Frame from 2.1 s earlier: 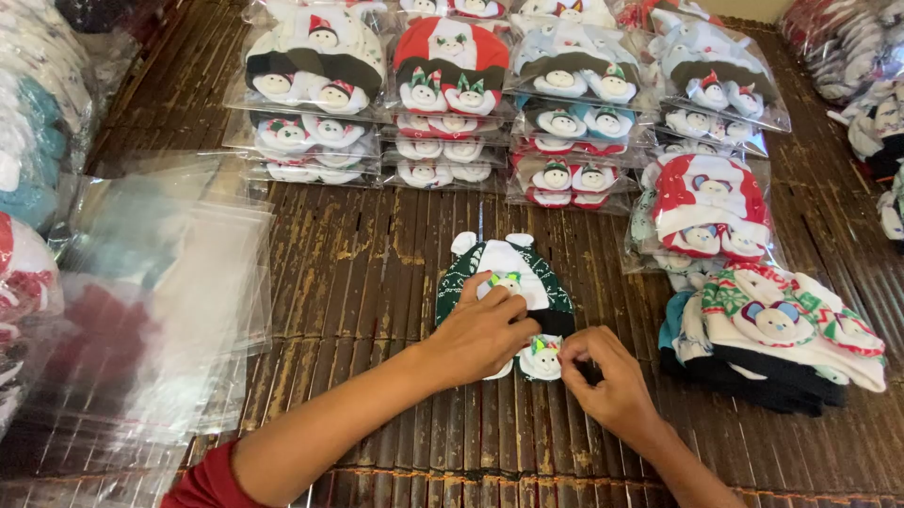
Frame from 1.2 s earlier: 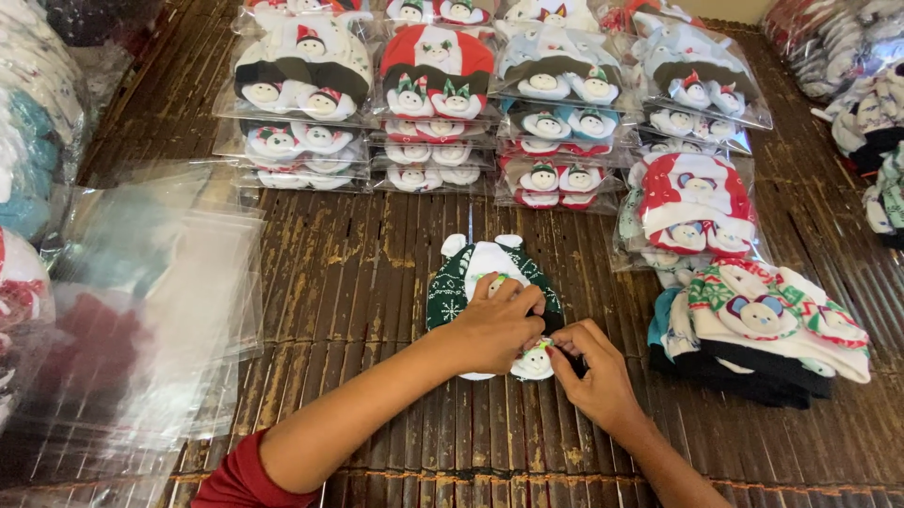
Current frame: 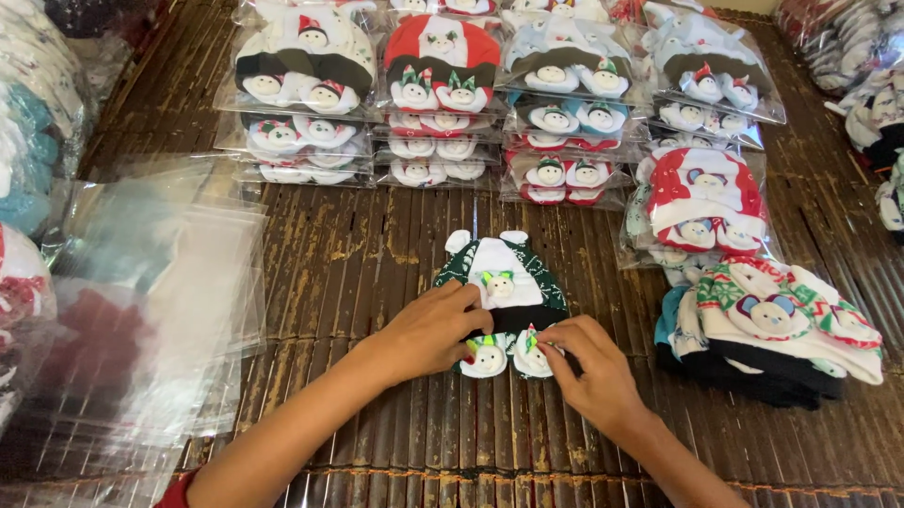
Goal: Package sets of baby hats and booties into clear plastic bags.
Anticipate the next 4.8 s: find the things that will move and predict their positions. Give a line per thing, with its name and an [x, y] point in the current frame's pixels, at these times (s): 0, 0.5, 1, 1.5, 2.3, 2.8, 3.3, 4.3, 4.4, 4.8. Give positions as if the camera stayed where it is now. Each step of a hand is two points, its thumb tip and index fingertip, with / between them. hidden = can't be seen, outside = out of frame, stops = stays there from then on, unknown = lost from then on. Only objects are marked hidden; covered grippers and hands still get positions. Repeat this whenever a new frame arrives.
clear plastic bag: hidden hidden hidden hidden hidden hidden [177, 303] [351, 297] [400, 306] [462, 267]
left hand: [467, 354]/[480, 331] [464, 348]/[474, 337] [463, 354]/[464, 354] [464, 356]/[471, 338] [465, 336]/[473, 316] [461, 324]/[465, 319] [348, 309]/[350, 290] [426, 283]/[420, 292] [460, 292]/[456, 297] [523, 388]/[538, 284]
right hand: [543, 350]/[541, 340] [498, 343]/[505, 332] [498, 349]/[498, 349] [501, 353]/[503, 347] [497, 344]/[505, 338] [514, 323]/[505, 320] [525, 332]/[506, 319] [490, 367]/[486, 294] [473, 367]/[468, 311] [532, 283]/[521, 291]

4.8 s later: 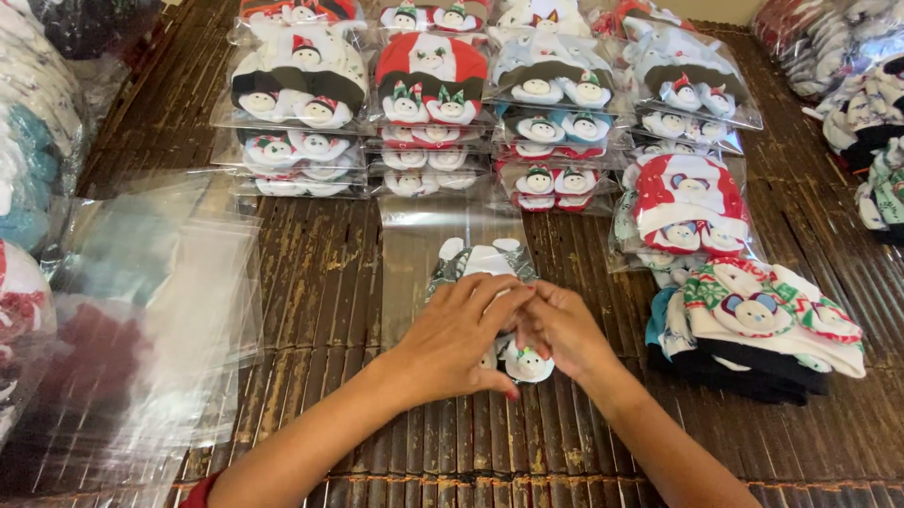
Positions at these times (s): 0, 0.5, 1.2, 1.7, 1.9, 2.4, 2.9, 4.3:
dark green snowflake hat and booties set: [492, 296] [492, 296] [493, 310] [501, 318] [532, 352] [522, 401] [505, 361] [509, 352]
clear plastic bag: [452, 275] [469, 250] [471, 246] [472, 240] [467, 233] [478, 247] [471, 245] [463, 259]
left hand: [515, 391]/[526, 289] [459, 303]/[464, 298] [469, 319]/[467, 300] [462, 290]/[464, 282] [458, 276]/[479, 274] [501, 309]/[482, 322] [498, 297]/[499, 296] [512, 335]/[524, 300]
right hand: [522, 290]/[512, 298] [545, 267]/[524, 286] [506, 301]/[525, 274] [505, 302]/[513, 267] [550, 329]/[551, 308] [560, 406]/[561, 382] [518, 349]/[521, 331] [549, 352]/[555, 339]

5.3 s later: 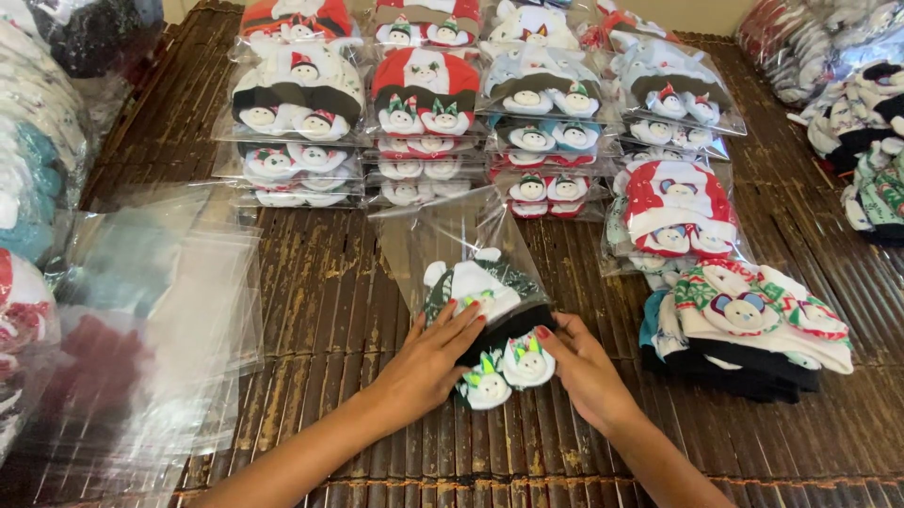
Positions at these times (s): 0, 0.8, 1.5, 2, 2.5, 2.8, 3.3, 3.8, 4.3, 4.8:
dark green snowflake hat and booties set: [487, 323] [479, 308] [503, 304] [513, 317] [496, 321] [481, 337] [489, 325] [496, 330] [483, 296] [479, 292]
clear plastic bag: [459, 264] [457, 260] [474, 264] [482, 283] [483, 306] [467, 328] [479, 317] [489, 324] [483, 309] [487, 315]
left hand: [460, 373]/[482, 318] [476, 344]/[462, 292] [483, 340]/[500, 306] [540, 365]/[549, 313] [560, 381]/[568, 338] [558, 391]/[572, 347] [548, 381]/[566, 334] [558, 390]/[567, 365] [545, 388]/[559, 368] [547, 415]/[563, 376]
right hand: [543, 334]/[538, 322] [493, 313]/[512, 291] [524, 316]/[541, 287] [548, 332]/[543, 317] [535, 342]/[534, 322] [530, 338]/[536, 306] [537, 415]/[548, 347] [509, 430]/[514, 385] [468, 342]/[472, 299] [468, 365]/[483, 307]

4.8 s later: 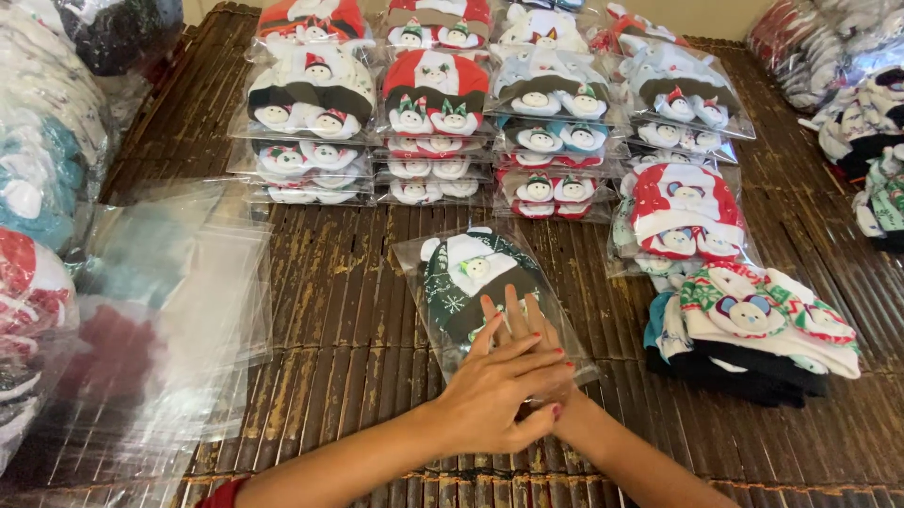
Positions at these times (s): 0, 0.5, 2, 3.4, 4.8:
dark green snowflake hat and booties set: [484, 291] [480, 294] [486, 281] [558, 250] [694, 190]
clear plastic bag: [492, 313] [490, 324] [489, 285] [560, 250] [697, 193]
left hand: [549, 412]/[567, 373] [416, 353]/[416, 371] [414, 324]/[415, 321] [501, 282]/[493, 256] [569, 270]/[578, 265]
right hand: [473, 363]/[488, 305] [629, 382]/[631, 404] [569, 308]/[567, 312] [643, 288]/[630, 263] [736, 364]/[748, 283]

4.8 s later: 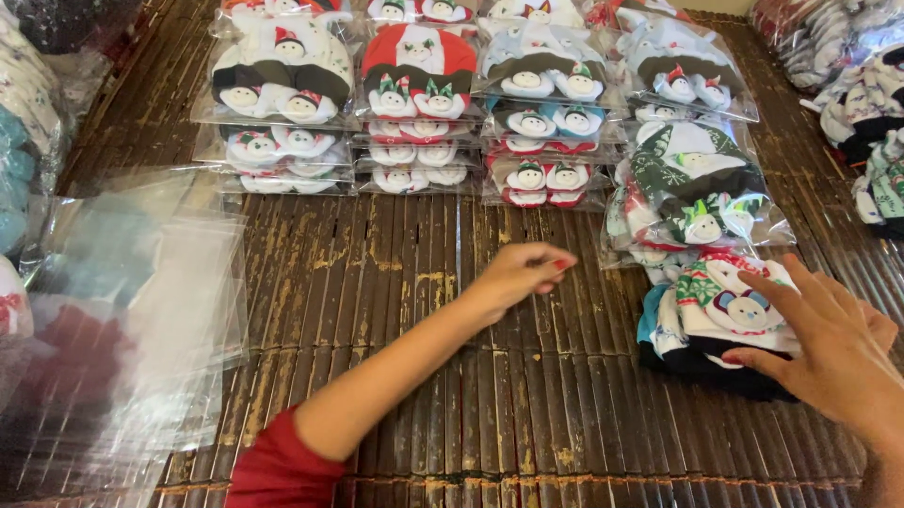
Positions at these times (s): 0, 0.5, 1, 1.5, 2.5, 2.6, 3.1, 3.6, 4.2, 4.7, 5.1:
red, green and white patterned baby hat: [746, 306] [741, 301] [690, 295] [482, 361] [480, 313] [479, 311] [480, 309] [484, 309] [480, 307] stops
patterned bootie with blue mouse face: [742, 296] [728, 279] [590, 303] [454, 327] [454, 327] [454, 327] [454, 327] [454, 327] [453, 328] [484, 305] [481, 302]
patterned bootie with blue mouse face: [828, 313] [828, 313] [828, 313] [828, 313] [828, 313] [516, 316] [513, 312] [581, 300] [584, 292] stops
left hand: [562, 264]/[572, 259] [440, 308]/[452, 309] [437, 319]/[457, 330] [442, 343]/[448, 306] [432, 301]/[427, 261] [431, 304]/[427, 262] [435, 306]/[430, 266] [422, 292]/[427, 283] [425, 294]/[433, 289] [455, 339]/[450, 327] [457, 359]/[457, 338]
right hand: [732, 362]/[748, 278] [761, 312]/[759, 276] [768, 255]/[703, 210] [540, 322]/[529, 311] [544, 282]/[538, 268] [535, 299]/[530, 293] [527, 308]/[522, 296] [583, 290]/[597, 282] [476, 317]/[485, 303] [512, 291]/[518, 273] [470, 349]/[485, 305]

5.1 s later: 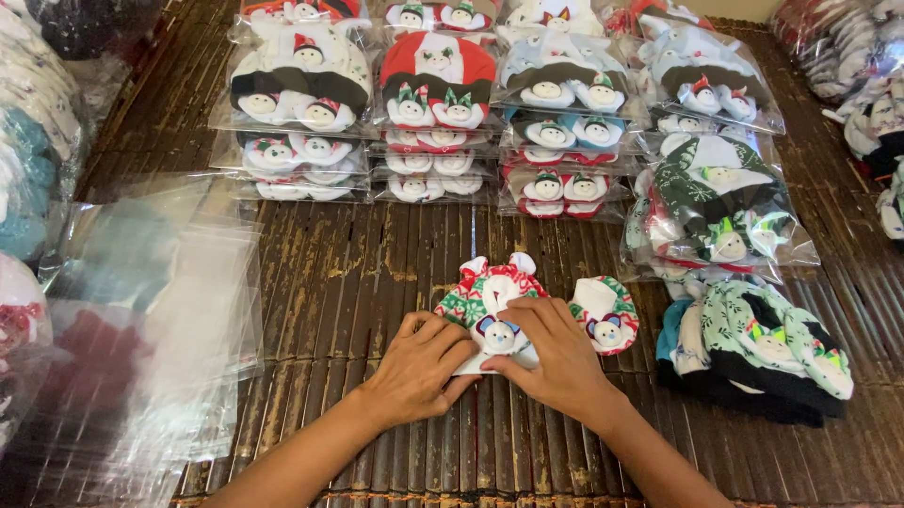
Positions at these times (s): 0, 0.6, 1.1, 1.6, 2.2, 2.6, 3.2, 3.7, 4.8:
red, green and white patterned baby hat: [497, 319] [497, 313] [499, 316] [500, 314] [504, 315] [509, 315] [511, 311] [503, 308] [509, 293]
patterned bootie with blue mouse face: [499, 316] [511, 297] [513, 295] [511, 309] [511, 309] [511, 309] [511, 309] [508, 305] [491, 354]
left hand: [472, 372]/[472, 351] [457, 347]/[477, 329] [466, 358]/[483, 362] [465, 358]/[494, 340] [489, 373]/[501, 357] [490, 372]/[503, 354] [503, 363]/[504, 347] [478, 358]/[478, 339] [479, 319]/[487, 298]
right hand: [486, 364]/[502, 318] [529, 321]/[517, 297] [519, 323]/[510, 303] [532, 253]/[524, 238] [496, 260]/[490, 254] [496, 245]/[501, 255] [518, 251]/[515, 238] [522, 343]/[511, 311] [500, 393]/[487, 361]

